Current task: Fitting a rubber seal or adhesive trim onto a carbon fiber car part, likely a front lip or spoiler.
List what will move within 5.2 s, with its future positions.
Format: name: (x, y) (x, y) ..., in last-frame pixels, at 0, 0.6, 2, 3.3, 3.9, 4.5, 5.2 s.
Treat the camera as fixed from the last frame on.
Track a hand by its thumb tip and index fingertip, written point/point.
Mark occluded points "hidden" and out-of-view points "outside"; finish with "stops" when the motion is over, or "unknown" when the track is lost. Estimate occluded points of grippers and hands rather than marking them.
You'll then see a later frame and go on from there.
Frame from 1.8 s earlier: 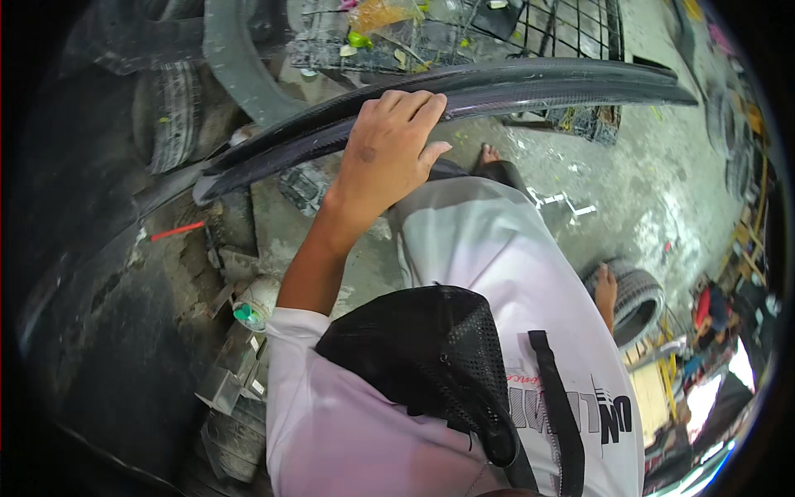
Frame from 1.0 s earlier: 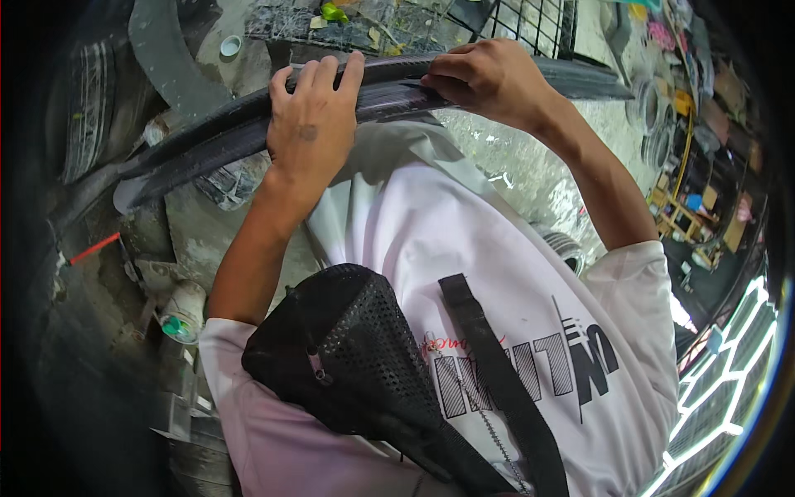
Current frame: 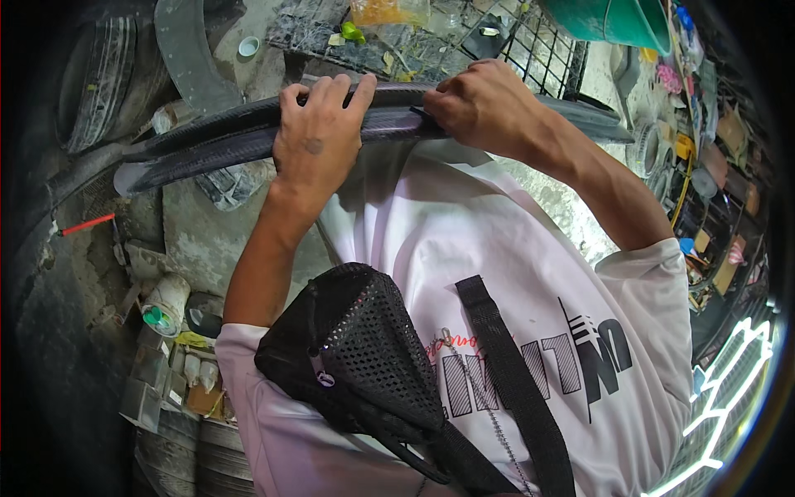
long curved carbon fiber spoiler: (385, 112) (384, 115) (438, 117) (422, 117) (427, 116) (426, 120) (499, 99)
small thin metal blade: (422, 113) (421, 114) hidden hidden hidden hidden (530, 243)
left hand: (348, 114)/(370, 78) (351, 118)/(371, 77) (386, 138)/(400, 80) (378, 126)/(403, 81) (382, 120)/(403, 80) (379, 126)/(401, 81) (429, 134)/(470, 94)
right hand: (438, 107)/(449, 106) (435, 113)/(443, 109) (496, 117)/(508, 111) (503, 116)/(494, 107) (507, 118)/(496, 109) (497, 113)/(504, 109) (531, 244)/(514, 242)

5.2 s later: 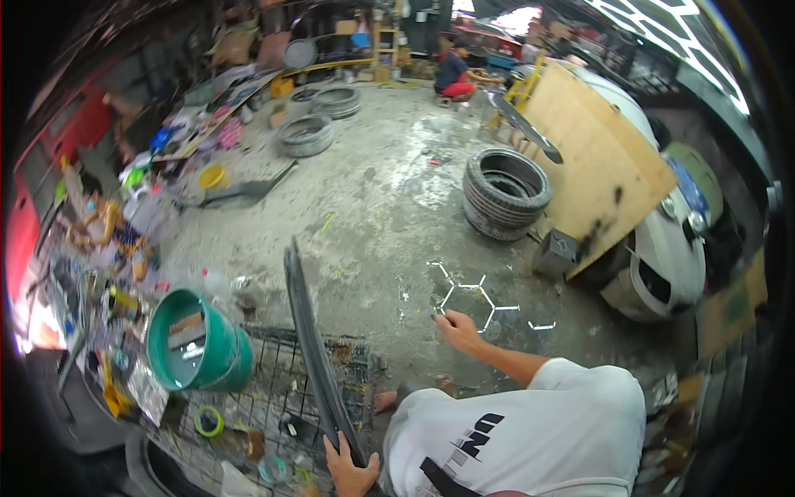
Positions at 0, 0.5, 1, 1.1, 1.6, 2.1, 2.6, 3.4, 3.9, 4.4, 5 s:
long curved carbon fiber spoiler: (333, 410) (329, 417) (347, 437) (349, 450) (362, 462) (361, 467) stops
small thin metal blade: (436, 316) (430, 342) (311, 359) (308, 387) (324, 437) hidden hidden (321, 437) hidden hidden hidden
left hand: (378, 453)/(339, 430) (377, 467)/(343, 449) outside (404, 496)/outside (393, 482)/(348, 490) (388, 481)/(346, 489) (385, 481)/(345, 485) (382, 477)/(344, 484) (376, 483)/(346, 486) (385, 478)/(347, 481) (372, 483)/(348, 483)
right hand: (435, 318)/(441, 329) (427, 343)/(431, 345) (315, 358)/(319, 355) (312, 389)/(310, 383) (342, 434)/(335, 432) (342, 442)/(335, 442) (344, 442)/(340, 448) (337, 445)/(329, 442) (340, 449)/(334, 450) stops

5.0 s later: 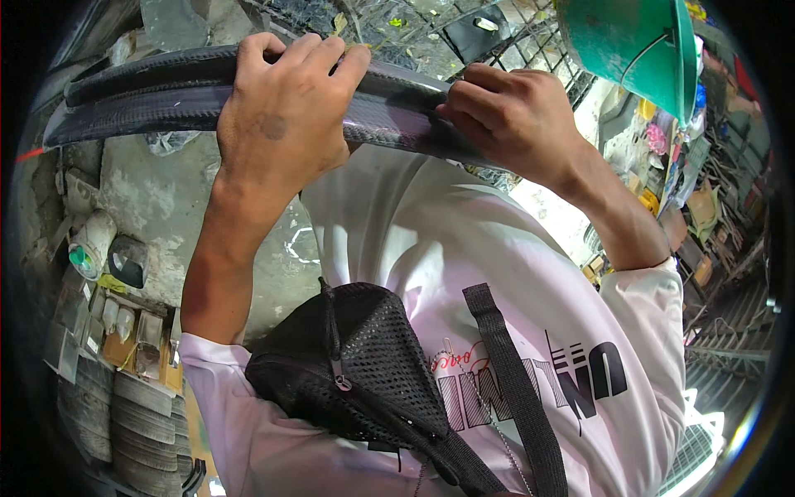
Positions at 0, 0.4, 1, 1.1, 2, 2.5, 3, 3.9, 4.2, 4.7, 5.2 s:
long curved carbon fiber spoiler: (375, 104) (374, 104) (382, 106) (385, 104) (385, 109) (417, 102) (406, 122) (451, 73) (479, 96) (443, 87) (458, 127)
small thin metal blade: hidden hidden (482, 110) (487, 110) hidden hidden hidden hidden hidden hidden (431, 240)
left hand: (330, 97)/(361, 56) (332, 96)/(359, 60) (335, 101)/(374, 50) (332, 99)/(370, 50) (328, 103)/(361, 55) (355, 136)/(429, 104) (293, 163)/(335, 104) (342, 62)/(377, 43) (384, 80)/(405, 66) (325, 75)/(366, 61) (347, 163)/(389, 113)
right hand: (451, 111)/(470, 108) (453, 119)/(456, 106) (450, 107)/(477, 103) (451, 108)/(477, 105) (445, 117)/(463, 112) (590, 188)/(585, 189) (319, 308)/(316, 315) (360, 218)/(357, 221) (312, 235)/(308, 237) (305, 250)/(301, 255) (430, 232)/(431, 235)

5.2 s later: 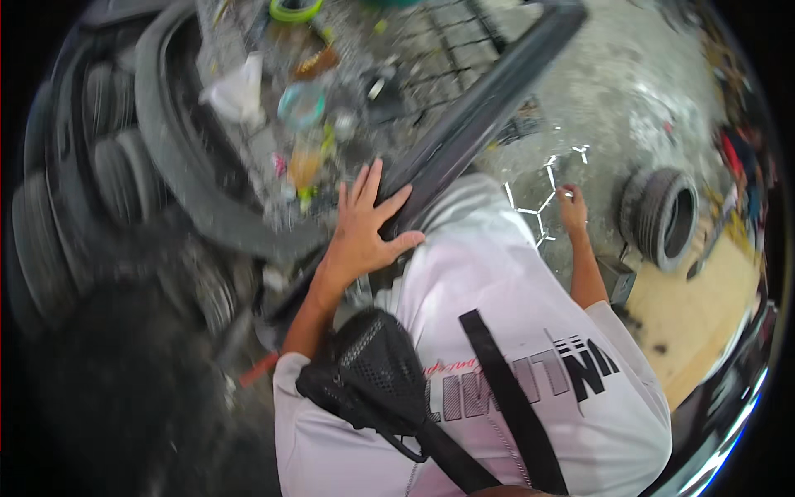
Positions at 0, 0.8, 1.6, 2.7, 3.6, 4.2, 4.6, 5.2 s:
long curved carbon fiber spoiler: (441, 152) (426, 181) (379, 213) (364, 223) (365, 220) stops
small thin metal blade: (566, 194) (600, 109) hidden hidden hidden hidden hidden hidden
left hand: (414, 240)/(405, 195) (425, 228)/(413, 200) (379, 251)/(324, 228) (372, 242)/(324, 224) (374, 243)/(322, 224) (373, 245)/(324, 224) (377, 238)/(326, 226) (367, 242)/(329, 224)
right hand: (558, 191)/(564, 190) (596, 111)/(590, 115) (432, 160)/(436, 146) (415, 153)/(429, 136) (430, 139)/(436, 127) (431, 146)/(433, 136) stops

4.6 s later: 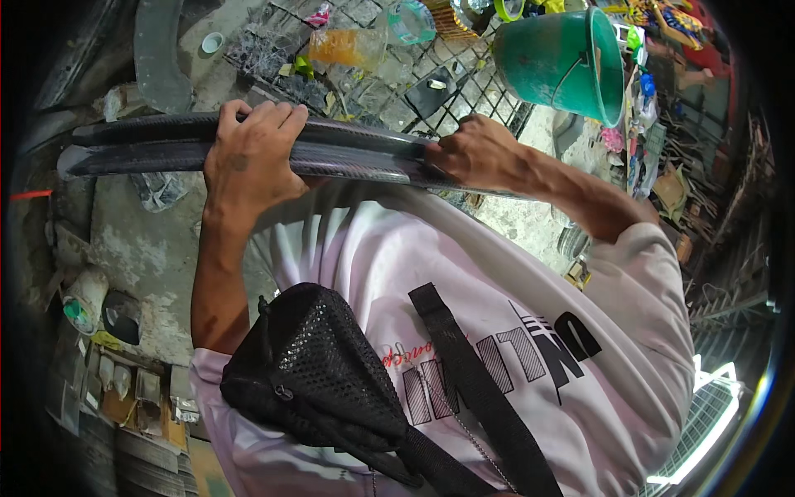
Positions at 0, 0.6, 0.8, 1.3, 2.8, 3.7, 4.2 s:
long curved carbon fiber spoiler: (333, 149) (330, 151) (332, 146) (332, 150) (331, 156) (330, 156) (393, 166)
left hand: (326, 175)/(301, 112) (302, 167)/(298, 112) (312, 170)/(300, 107) (327, 179)/(300, 109) (301, 179)/(299, 116) (311, 178)/(298, 116) (339, 208)/(381, 153)
right hand: (437, 159)/(438, 157) (437, 161)/(449, 160) (438, 162)/(448, 161) (441, 164)/(449, 163) (440, 169)/(447, 168) (436, 166)/(444, 166) (561, 203)/(545, 206)

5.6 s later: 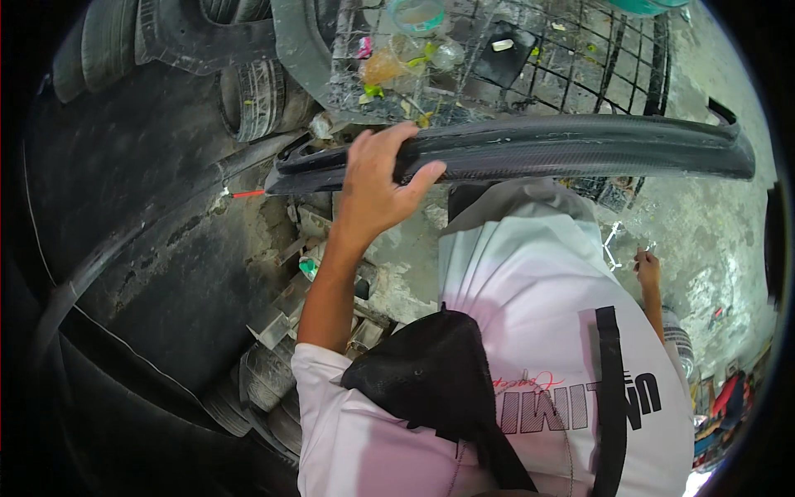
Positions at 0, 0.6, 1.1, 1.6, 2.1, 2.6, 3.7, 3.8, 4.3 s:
long curved carbon fiber spoiler: (497, 149) (510, 153) (431, 160) (419, 158) (418, 157) (457, 145) stops
left hand: (442, 175)/(412, 132) (448, 154)/(458, 117) (414, 188)/(382, 135) (413, 172)/(383, 130) (421, 182)/(386, 130) unknown
right hand: (640, 244)/(636, 259) (655, 254)/(646, 262) (499, 153)/(521, 156) (518, 145)/(532, 141) (515, 142)/(529, 141) (753, 179)/(740, 176) (649, 293)/(648, 303) (653, 302)/(650, 314) (661, 270)/(658, 279)

